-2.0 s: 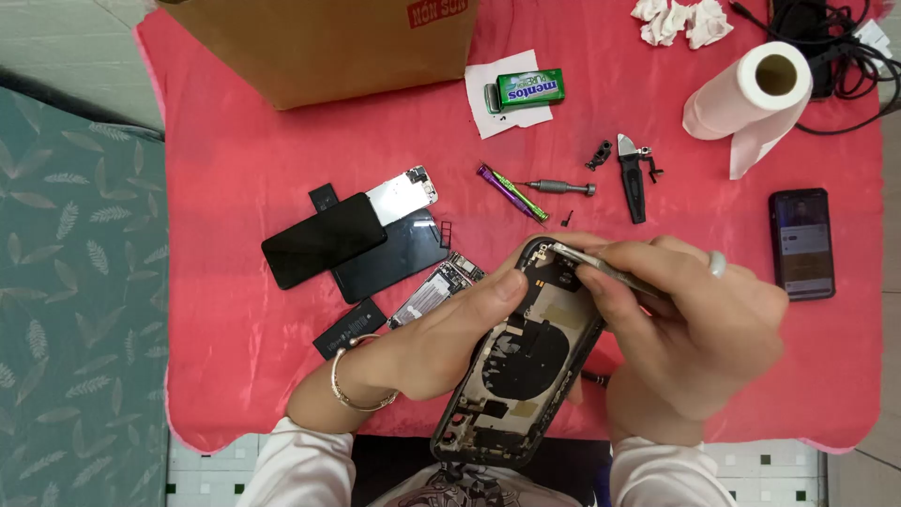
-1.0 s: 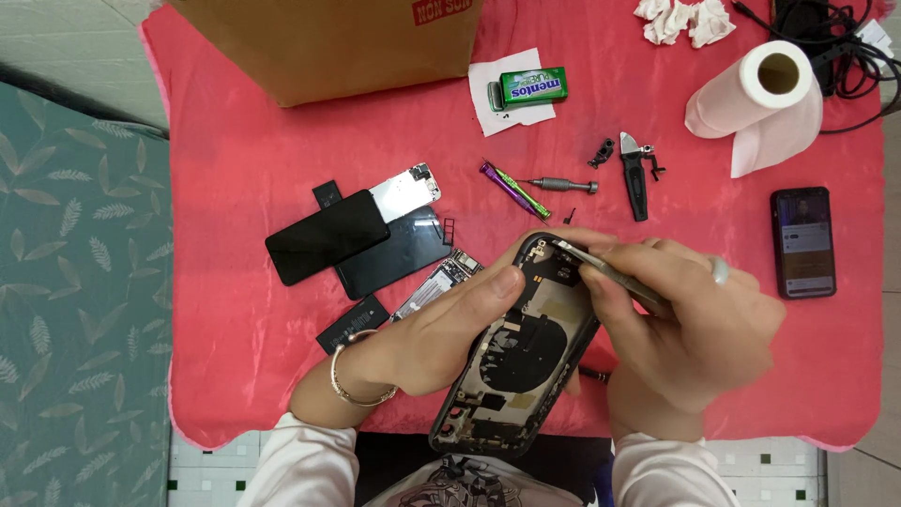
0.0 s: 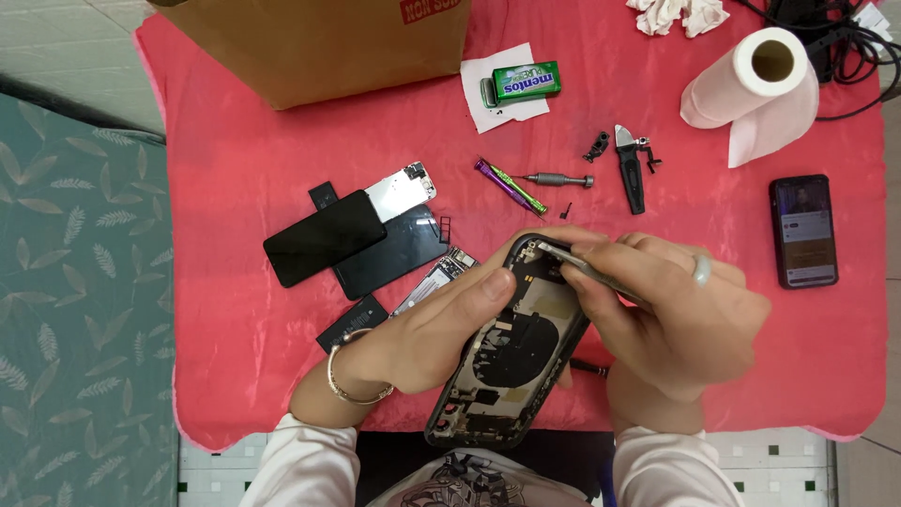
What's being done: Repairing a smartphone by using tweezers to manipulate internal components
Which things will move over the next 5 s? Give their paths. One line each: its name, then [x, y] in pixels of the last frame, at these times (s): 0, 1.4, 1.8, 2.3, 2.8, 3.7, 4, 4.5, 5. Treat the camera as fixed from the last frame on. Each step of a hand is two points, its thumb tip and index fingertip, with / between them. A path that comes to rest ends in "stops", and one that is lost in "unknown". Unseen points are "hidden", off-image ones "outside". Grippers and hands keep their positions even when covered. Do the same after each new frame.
open black phone housing: [511, 345] [512, 340] [508, 343] [504, 346] [499, 348] [495, 346] stops
metal tweezers: [604, 277] [601, 280] [599, 284] [633, 272] [601, 277] [593, 271] [592, 274] [600, 272] [612, 273]
left hand: [513, 269]/[597, 243] [516, 284]/[585, 236] [518, 280]/[591, 248] [513, 267]/[579, 278] [513, 269]/[585, 250] [517, 267]/[580, 253] [515, 267]/[581, 253] [520, 269]/[584, 260] [511, 263]/[572, 292]
right hand: [576, 260]/[577, 256] [570, 265]/[580, 257] [562, 270]/[573, 266] [600, 258]/[626, 252] [569, 259]/[579, 255] [559, 252]/[564, 244] [555, 255]/[561, 247] [554, 255]/[568, 250] [591, 253]/[598, 257]

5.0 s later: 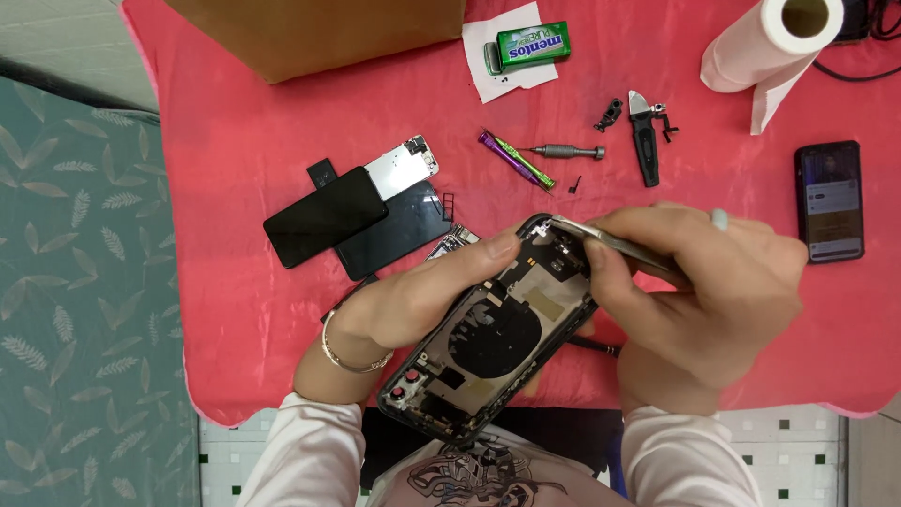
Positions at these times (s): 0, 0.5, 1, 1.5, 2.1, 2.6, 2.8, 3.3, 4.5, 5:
open black phone housing: [493, 331] [498, 328] [491, 334] [491, 334] [509, 330] [519, 324] [511, 327] [506, 328] [520, 323] [521, 317]
metal tweezers: [624, 249] [612, 254] [608, 253] [621, 252] [615, 262] [590, 255] [585, 254] [590, 258] [591, 253] [579, 252]
left hand: [514, 240]/[580, 270] [530, 244]/[592, 229] [524, 247]/[588, 252] [521, 242]/[579, 265] [531, 246]/[592, 227] [530, 244]/[597, 222] [520, 244]/[587, 208] [513, 244]/[583, 205] [520, 250]/[592, 205] [514, 244]/[583, 196]
right hand: [601, 228]/[609, 232] [587, 233]/[588, 233] [580, 233]/[580, 233] [602, 230]/[600, 239] [592, 237]/[595, 229] [571, 234]/[575, 222] [560, 236]/[568, 223] [557, 238]/[567, 221] [569, 233]/[578, 220] [555, 232]/[563, 224]

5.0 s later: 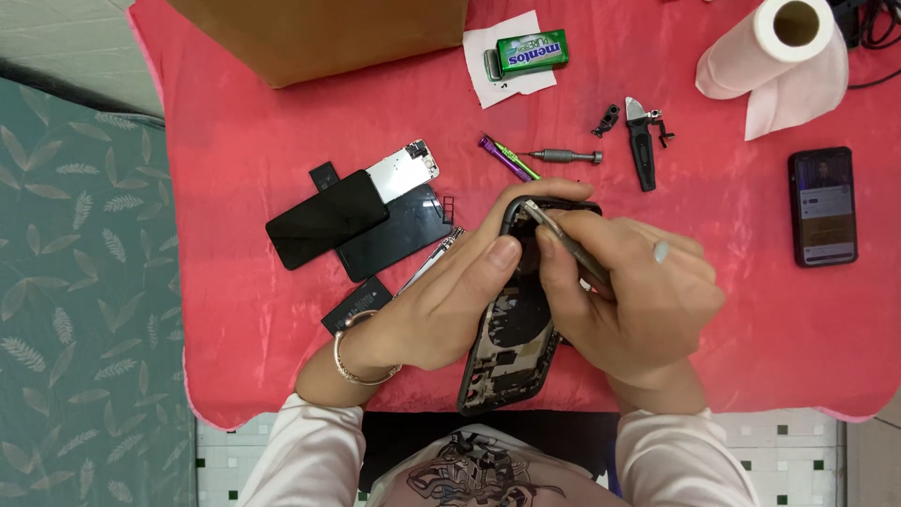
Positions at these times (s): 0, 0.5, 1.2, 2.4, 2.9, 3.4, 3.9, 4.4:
open black phone housing: [518, 310] [514, 301] [502, 303] stops
metal tweezers: [574, 249] [558, 240] [562, 239] [563, 246] [556, 247] [552, 248] [560, 246] [558, 242]
left hand: [512, 238]/[578, 194] [502, 227]/[569, 185] [499, 224]/[570, 198] [496, 230]/[573, 207] [496, 230]/[572, 203] [496, 233]/[570, 206] [501, 225]/[574, 204] [493, 218]/[566, 193]
right hand: [551, 230]/[559, 222] [536, 226]/[547, 204] [527, 224]/[539, 206] [534, 233]/[546, 219] [522, 234]/[535, 224] [520, 241]/[532, 227] [530, 233]/[543, 224] [522, 231]/[535, 217]

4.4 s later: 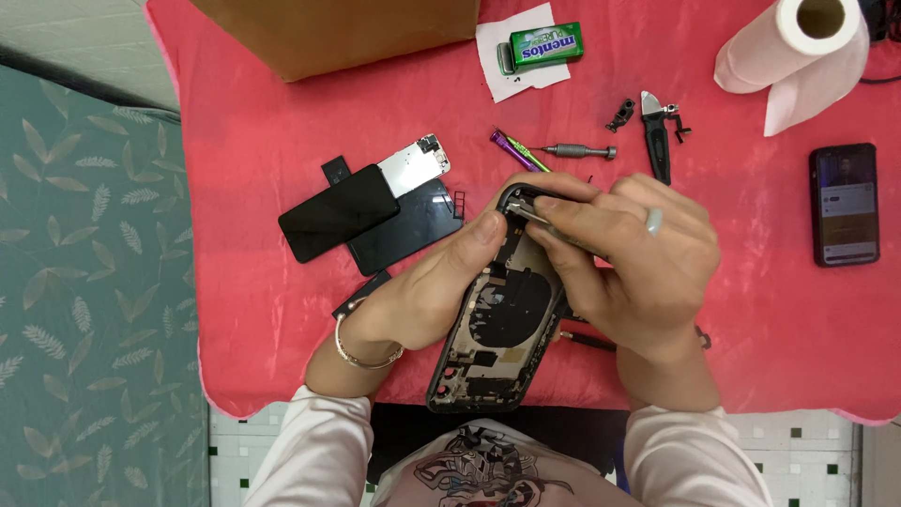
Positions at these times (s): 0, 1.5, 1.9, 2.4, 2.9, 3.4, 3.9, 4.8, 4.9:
metal tweezers: [570, 237] [592, 237] [587, 236] [584, 242] [609, 238] [583, 245] [575, 244] [564, 247] [564, 248]
left hand: [504, 211]/[579, 186] [504, 212]/[578, 185] [504, 205]/[566, 248] [504, 206]/[589, 193] [508, 212]/[596, 194] [500, 215]/[603, 181] [501, 212]/[592, 179] stops
right hand: [534, 225]/[547, 211] [559, 223]/[578, 208] [548, 210]/[566, 205] [549, 215]/[562, 215] [573, 213]/[591, 208] [553, 229]/[569, 216] [546, 228]/[551, 207] [533, 235]/[538, 216] [533, 235]/[538, 216]

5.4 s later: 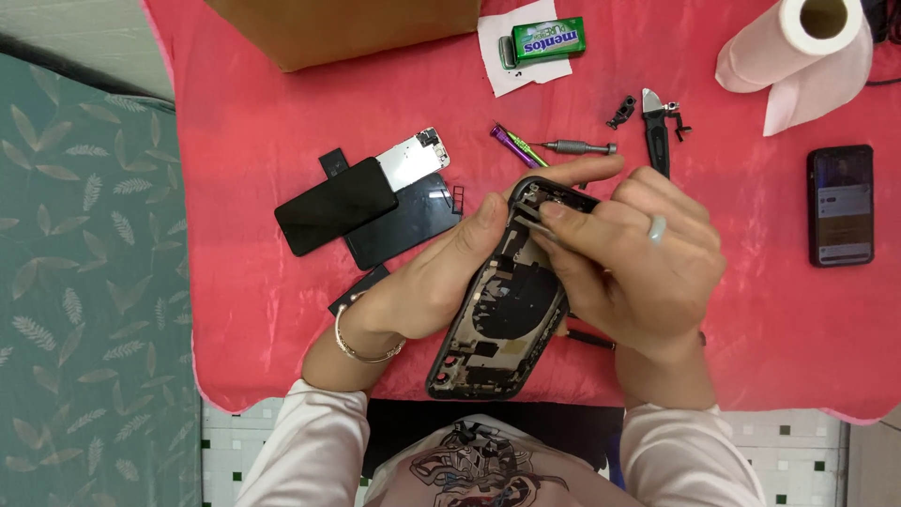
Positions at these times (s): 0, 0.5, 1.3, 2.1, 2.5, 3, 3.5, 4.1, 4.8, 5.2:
open black phone housing: [510, 292] [505, 293] [508, 293] [508, 289] [508, 284] [508, 288] [509, 287] [510, 284] [513, 286] [513, 248]
metal tweezers: [570, 242] [579, 248] [574, 241] [576, 241] [569, 234] [571, 240] [585, 237] [571, 239] [605, 251] [633, 252]
left hand: [507, 192]/[599, 171] [499, 201]/[599, 172] [497, 203]/[598, 158] [496, 199]/[599, 157] [499, 192]/[604, 148] [505, 194]/[594, 148] [503, 199]/[604, 146] [504, 191]/[590, 147] [499, 194]/[593, 153] [494, 194]/[565, 116]
right hand: [542, 235]/[544, 212] [550, 227]/[556, 217] [542, 220]/[553, 210] [546, 220]/[557, 204] [537, 216]/[548, 200] [535, 232]/[545, 213] [543, 222]/[564, 207] [535, 223]/[545, 208] [562, 246]/[580, 221] [578, 234]/[604, 219]

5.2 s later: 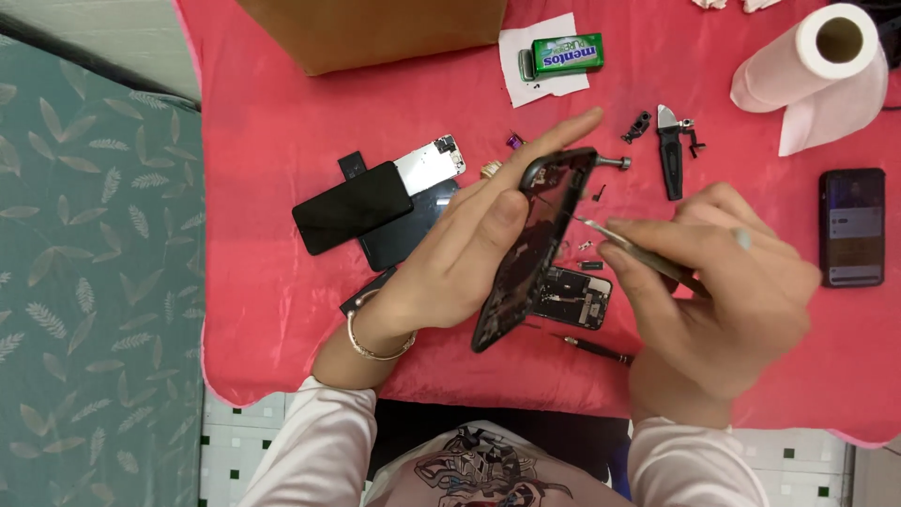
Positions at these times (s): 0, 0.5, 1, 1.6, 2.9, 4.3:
open black phone housing: [535, 248] [511, 288] [509, 335] [528, 353] [526, 349] [522, 335]
metal tweezers: [649, 258] [652, 260] [705, 258] [673, 266] [652, 261] [634, 244]
left hand: [523, 193]/[588, 124] [484, 176]/[601, 174] [502, 201]/[621, 225] [518, 224]/[624, 236] [508, 225]/[610, 229] [504, 225]/[598, 213]
right hand: [595, 239]/[621, 225] [616, 253]/[649, 207] [683, 237]/[695, 221] [654, 249]/[682, 236] [624, 249]/[640, 231] [611, 227]/[622, 227]

